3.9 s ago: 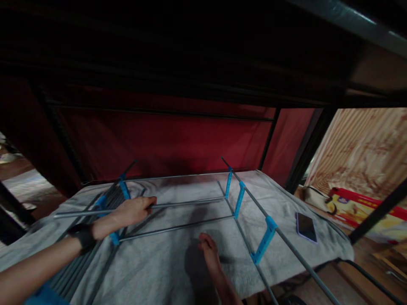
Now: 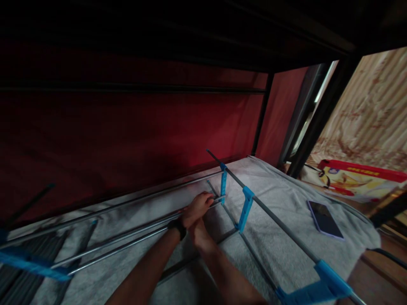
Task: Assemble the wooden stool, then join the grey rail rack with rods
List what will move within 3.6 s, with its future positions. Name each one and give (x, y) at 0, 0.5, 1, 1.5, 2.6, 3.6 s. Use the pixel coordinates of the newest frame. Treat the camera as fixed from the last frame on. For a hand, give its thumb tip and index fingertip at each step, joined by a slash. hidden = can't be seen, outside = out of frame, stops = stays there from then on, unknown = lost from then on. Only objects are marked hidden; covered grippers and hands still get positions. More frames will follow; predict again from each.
grey rail rack with blue connectors: (189, 260) (189, 260) (191, 261) (191, 260) (192, 262) (186, 268)
left hand: (213, 202)/(215, 200) (223, 200)/(221, 199) (220, 199)/(222, 200) (222, 196)/(222, 200) unknown
right hand: (190, 207)/(184, 209) (212, 212)/(212, 216) (224, 197)/(224, 189) (223, 192)/(220, 192) (222, 194)/(221, 194) (221, 199)/(218, 194)

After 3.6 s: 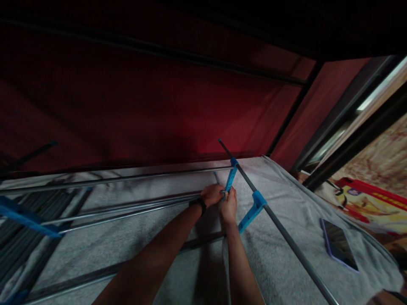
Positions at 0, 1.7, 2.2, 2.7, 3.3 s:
left hand: (225, 196)/(225, 195) (195, 206)/(202, 198) (208, 203)/(210, 200) stops
right hand: (227, 194)/(225, 188) (226, 205)/(224, 194) (227, 205)/(224, 194) unknown

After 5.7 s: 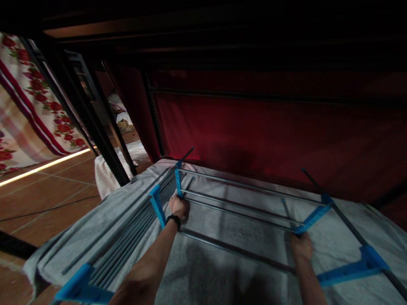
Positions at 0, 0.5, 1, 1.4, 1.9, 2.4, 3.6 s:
grey metal rod: hidden (231, 214) (230, 212) (232, 213) (231, 213) (233, 214) (241, 218)
grey rail rack with blue connectors: hidden (231, 250) (228, 251) (228, 251) (228, 251) (230, 252) (237, 255)

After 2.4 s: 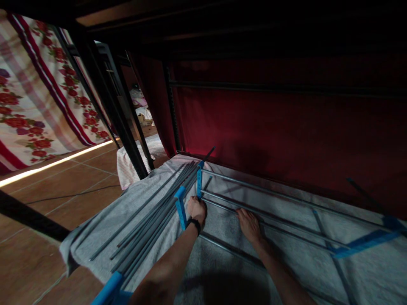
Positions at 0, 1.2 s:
grey metal rod: (253, 218) (262, 222)
grey rail rack with blue connectors: (249, 258) (257, 262)
left hand: (200, 201)/(199, 200) (207, 202)/(207, 197)

